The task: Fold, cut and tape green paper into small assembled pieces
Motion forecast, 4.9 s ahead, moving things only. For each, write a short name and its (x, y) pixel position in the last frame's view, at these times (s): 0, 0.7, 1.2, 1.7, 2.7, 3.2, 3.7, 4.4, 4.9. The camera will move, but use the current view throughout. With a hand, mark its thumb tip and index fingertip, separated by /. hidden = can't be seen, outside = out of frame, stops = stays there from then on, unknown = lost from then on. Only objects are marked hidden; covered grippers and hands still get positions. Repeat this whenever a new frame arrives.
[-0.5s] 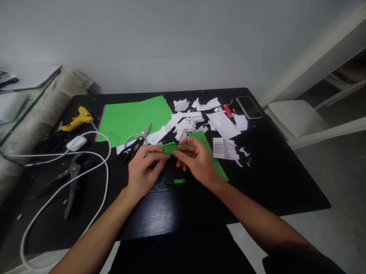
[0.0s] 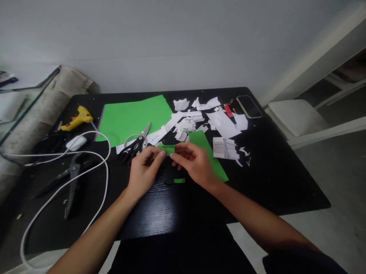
small folded green paper piece: (169, 151) (171, 150) (170, 163) (171, 161) (172, 159) (170, 158) (171, 156) (168, 168) (162, 164)
left hand: (165, 153)/(165, 156) (166, 155)/(165, 160) (165, 155)/(166, 154) (165, 154)/(161, 150) (168, 157)/(167, 157) (166, 157)/(166, 154) (166, 157)/(166, 151) (166, 155)/(168, 155) (160, 152)/(160, 155)
right hand: (167, 155)/(174, 150) (169, 153)/(180, 150) (172, 149)/(174, 155) (170, 151)/(176, 152) (167, 156)/(173, 154) (170, 155)/(173, 151) (170, 156)/(175, 152) (171, 156)/(172, 156) (178, 154)/(179, 155)

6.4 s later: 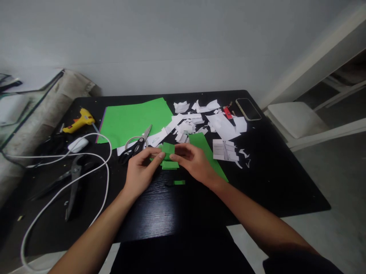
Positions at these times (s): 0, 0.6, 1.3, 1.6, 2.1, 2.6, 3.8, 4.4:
small folded green paper piece: (169, 156) (167, 163) (169, 171) (168, 173) (168, 173) (176, 169) (169, 164) (171, 166)
left hand: (164, 154)/(164, 154) (162, 157)/(166, 160) (166, 157)/(168, 160) (167, 159)/(168, 161) (166, 157)/(167, 160) (158, 155)/(159, 158) (164, 158)/(165, 154) (163, 157)/(163, 153)
right hand: (167, 158)/(172, 149) (175, 156)/(171, 159) (170, 159)/(171, 159) (172, 160)/(173, 162) (171, 159)/(171, 161) (175, 155)/(177, 157) (172, 160)/(171, 153) (172, 160)/(173, 149)

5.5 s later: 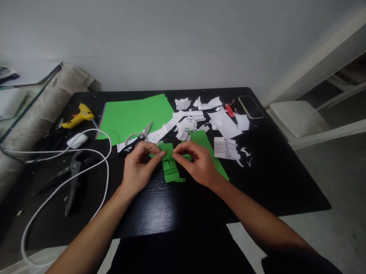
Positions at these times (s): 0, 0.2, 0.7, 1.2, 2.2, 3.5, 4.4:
small folded green paper piece: (170, 164) (171, 162) (171, 159) (170, 158) (169, 156) (169, 163) (170, 161)
left hand: (164, 153)/(159, 152) (167, 157)/(165, 147) (166, 155)/(168, 153) (166, 155)/(168, 153) (167, 153)/(163, 147) (163, 155)/(168, 150) (167, 153)/(167, 154)
right hand: (173, 155)/(173, 153) (172, 155)/(171, 149) (172, 154)/(172, 150) (169, 155)/(172, 147) (169, 158)/(175, 145) (175, 153)/(172, 155) (170, 155)/(172, 152)

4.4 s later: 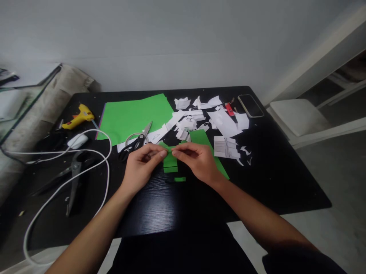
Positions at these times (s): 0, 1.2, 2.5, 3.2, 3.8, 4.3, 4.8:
small folded green paper piece: (170, 161) (171, 163) (171, 163) (170, 164) (172, 163) (174, 158) (178, 163)
left hand: (167, 153)/(167, 153) (168, 154)/(162, 158) (170, 155)/(162, 158) (171, 158)/(165, 150) (167, 158)/(167, 148) (135, 154)/(132, 153) (137, 153)/(130, 152)

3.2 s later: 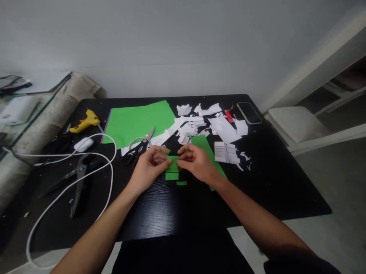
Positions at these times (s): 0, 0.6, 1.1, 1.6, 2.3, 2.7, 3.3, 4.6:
small folded green paper piece: (172, 167) (174, 166) (176, 162) (180, 166) (183, 163) (184, 159) (183, 162) (182, 164)
black-handled scissors with silver blades: (143, 144) (143, 144) (143, 144) (144, 143) (151, 158) (154, 176) (157, 178) (157, 175)
left hand: (173, 161)/(168, 154) (170, 162)/(170, 152) (138, 157)/(135, 156) (140, 156)/(133, 156) (144, 179)/(140, 175) (149, 201)/(144, 191) (152, 195)/(141, 198) (147, 194)/(144, 198)
right hand: (175, 163)/(179, 154) (175, 161)/(174, 158) (174, 158)/(174, 152) (173, 158)/(175, 156) (176, 155)/(177, 153) (178, 155)/(182, 147) (174, 161)/(182, 151) (174, 166)/(179, 152)

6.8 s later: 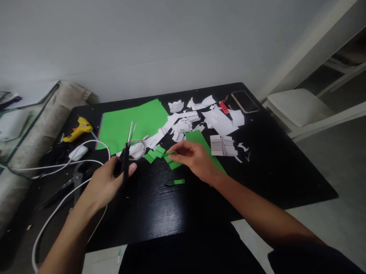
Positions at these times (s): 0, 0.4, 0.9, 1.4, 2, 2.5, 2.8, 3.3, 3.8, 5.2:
small folded green paper piece: (174, 161) (171, 158) (166, 170) (168, 173) (178, 157) (177, 159) stops
black-handled scissors with silver blades: (128, 147) (139, 145) (147, 143) (152, 144) (157, 169) (156, 168) (157, 168) (157, 168) (156, 169) (136, 153)
left hand: (136, 163)/(128, 167) (159, 165)/(157, 170) (163, 171)/(158, 166) (163, 167)/(155, 170) (154, 188)/(142, 197) (152, 186)/(142, 194) (153, 186)/(142, 194) (151, 186)/(143, 194) (152, 186)/(142, 195) (136, 165)/(128, 172)
right hand: (167, 157)/(170, 153) (170, 160)/(175, 163) (169, 178)/(167, 171) (163, 172)/(169, 171) (171, 151)/(175, 153) (170, 155)/(173, 156) (170, 155)/(172, 156) (170, 155)/(171, 156) (169, 156)/(170, 157) (169, 155)/(171, 153)

